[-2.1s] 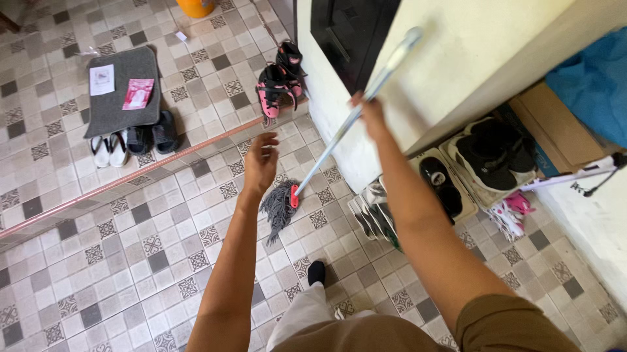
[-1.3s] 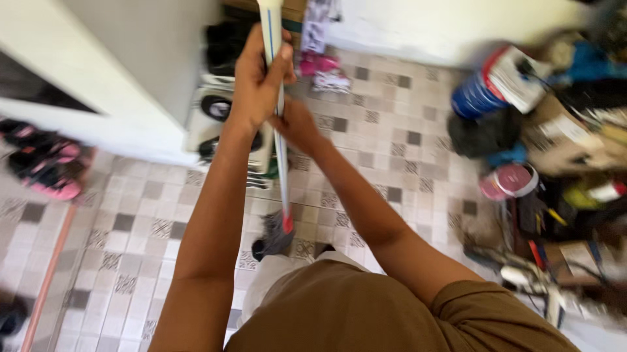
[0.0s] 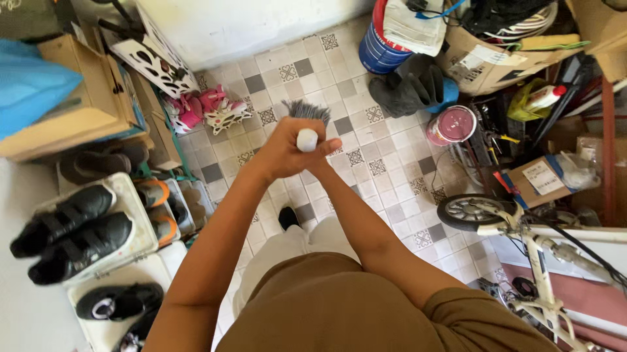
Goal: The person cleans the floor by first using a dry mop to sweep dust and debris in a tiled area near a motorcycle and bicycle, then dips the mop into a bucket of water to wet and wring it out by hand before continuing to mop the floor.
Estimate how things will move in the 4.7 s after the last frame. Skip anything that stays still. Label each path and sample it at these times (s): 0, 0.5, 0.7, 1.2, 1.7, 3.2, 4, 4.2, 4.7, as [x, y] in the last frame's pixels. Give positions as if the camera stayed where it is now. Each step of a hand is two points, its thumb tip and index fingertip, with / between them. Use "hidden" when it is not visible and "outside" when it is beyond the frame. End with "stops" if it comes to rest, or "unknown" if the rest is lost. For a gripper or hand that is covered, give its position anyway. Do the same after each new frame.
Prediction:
gray string mop with pale blue handle: [307, 115] [312, 21] outside outside outside outside outside outside outside
left hand: [339, 147]/[313, 151] [329, 34]/[319, 36] outside outside outside outside outside outside outside
right hand: [286, 138]/[293, 131] [299, 56]/[306, 61] [307, 22]/[315, 24] [267, 19]/[267, 16] [177, 6]/outside outside outside outside outside

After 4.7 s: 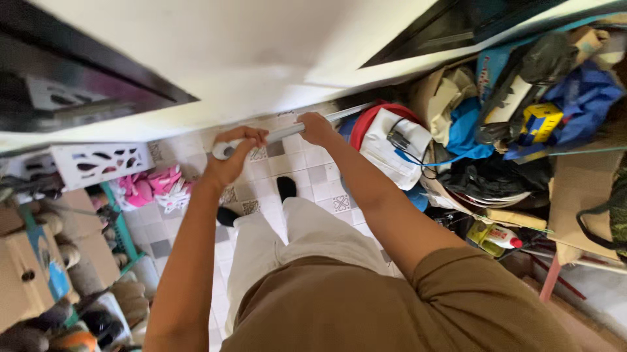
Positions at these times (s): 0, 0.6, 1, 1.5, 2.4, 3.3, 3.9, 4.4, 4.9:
gray string mop with pale blue handle: [331, 116] [194, 168] [180, 180] [282, 184] [155, 301] [198, 315] [249, 347] [285, 350] outside
left hand: [252, 141]/[258, 146] [144, 204]/[141, 205] [132, 230]/[133, 230] [192, 234]/[194, 228] outside outside outside outside outside
right hand: [299, 129]/[296, 121] [160, 184]/[154, 174] [165, 195]/[155, 181] [262, 180]/[257, 168] [141, 271]/[135, 258] [176, 281]/[175, 268] [230, 310]/[228, 299] [264, 315]/[271, 314] outside

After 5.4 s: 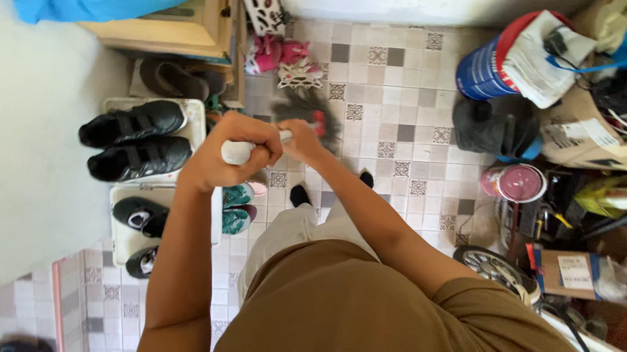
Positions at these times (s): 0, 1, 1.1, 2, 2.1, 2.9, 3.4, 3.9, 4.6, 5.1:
gray string mop with pale blue handle: [312, 125] [286, 114] [291, 111] [457, 170] [436, 172] [347, 176] [502, 208] [472, 204] [364, 197] [490, 233]
left hand: [265, 158]/[270, 162] [280, 158]/[284, 160] [314, 165]/[319, 163] [423, 206]/[428, 208] [403, 211]/[407, 210] [429, 241]/[427, 238] [488, 240]/[490, 241] [469, 224]/[467, 225] [445, 253]/[452, 248] [481, 249]/[491, 252]
right hand: [282, 141]/[280, 127] [257, 140]/[257, 130] [268, 136]/[270, 131] [398, 161]/[403, 167] [381, 167]/[383, 167] [319, 191]/[315, 178] [437, 197]/[438, 193] [403, 188]/[403, 178] [341, 215]/[338, 199] [418, 213]/[420, 203]

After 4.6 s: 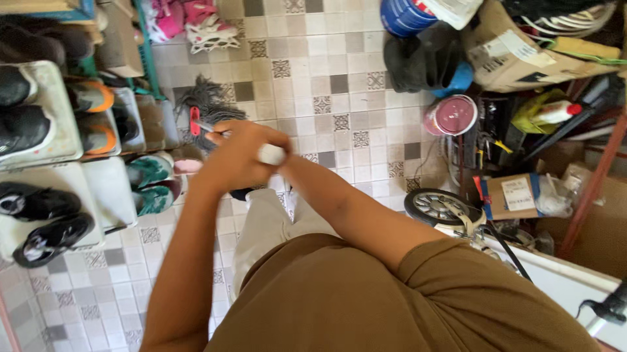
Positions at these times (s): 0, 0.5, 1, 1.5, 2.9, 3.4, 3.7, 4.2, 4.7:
gray string mop with pale blue handle: [205, 125] [376, 153] [411, 178] [304, 207] [281, 222] [150, 229] [261, 250] [303, 237] [216, 281]
left hand: [275, 164]/[285, 158] [320, 156]/[329, 157] [355, 196]/[362, 193] [276, 203]/[284, 206] [231, 308]/[236, 309] [158, 322]/[157, 319] [183, 334]/[187, 331] [224, 297]/[229, 300] outside/[217, 347]
right hand: [215, 158]/[209, 141] [324, 152]/[324, 141] [360, 162]/[365, 170] [250, 171]/[254, 163] [249, 215]/[250, 206] [153, 232]/[150, 219] [240, 231]/[241, 222] [276, 216]/[281, 220] [189, 251]/[186, 238]

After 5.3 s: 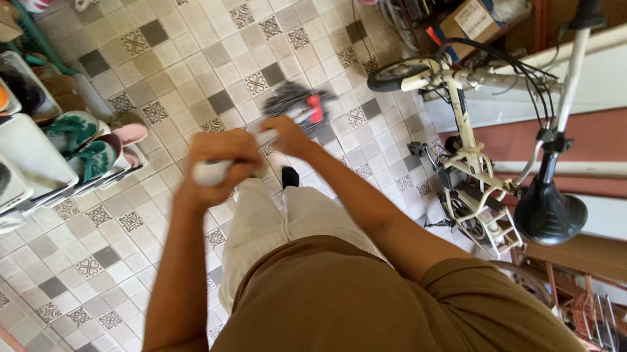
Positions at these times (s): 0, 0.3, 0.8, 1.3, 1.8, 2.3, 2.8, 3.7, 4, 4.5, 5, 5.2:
gray string mop with pale blue handle: [298, 118] [341, 125] [231, 198] [236, 256] [405, 136] [473, 116] [438, 204] [470, 133] [470, 126] [476, 118] [442, 160] [461, 176]
left hand: [255, 165]/[258, 162] [301, 182]/[307, 183] [145, 249]/[159, 253] [241, 250]/[248, 254] [376, 174]/[381, 175] [473, 120]/[472, 127] [462, 142]/[463, 148] [479, 92]/[477, 102] [526, 62]/[517, 77] [467, 114]/[470, 119] [489, 71]/[490, 82] [494, 111]/[494, 122]
right hand: [265, 142]/[263, 132] [310, 141]/[317, 141] [197, 194]/[187, 186] [208, 201]/[206, 203] [354, 132]/[359, 139] [418, 106]/[418, 112] [402, 174]/[400, 170] [415, 104]/[412, 111] [416, 88]/[416, 89] [415, 112]/[418, 113] [400, 120]/[399, 122] [413, 139]/[414, 138]

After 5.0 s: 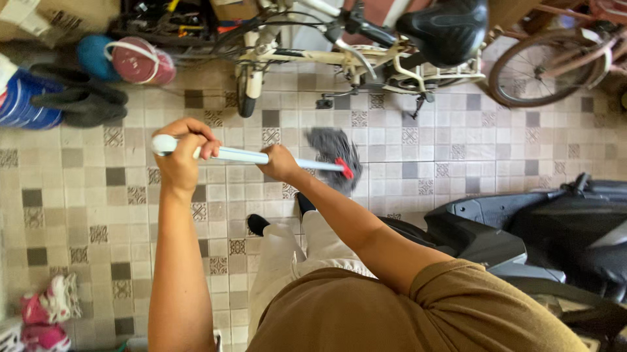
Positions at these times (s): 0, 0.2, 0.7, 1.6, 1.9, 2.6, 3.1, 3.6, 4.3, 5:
gray string mop with pale blue handle: [302, 163] [328, 153] [383, 130] [453, 154] [450, 147] [462, 157] [566, 85] [551, 89] [612, 61] [613, 79]
left hand: [200, 138]/[212, 140] [245, 146]/[258, 147] [350, 169]/[360, 167] [428, 182]/[435, 187] [426, 157]/[431, 163] [496, 114]/[504, 124] [530, 62]/[533, 29] outside outside outside
right hand: [258, 161]/[261, 161] [282, 157]/[282, 155] [346, 149]/[353, 149] [401, 157]/[404, 163] [394, 146]/[397, 149] [393, 132]/[396, 131] [492, 92]/[507, 86] [479, 85]/[485, 83] [535, 65]/[533, 77] [545, 65]/[533, 76]

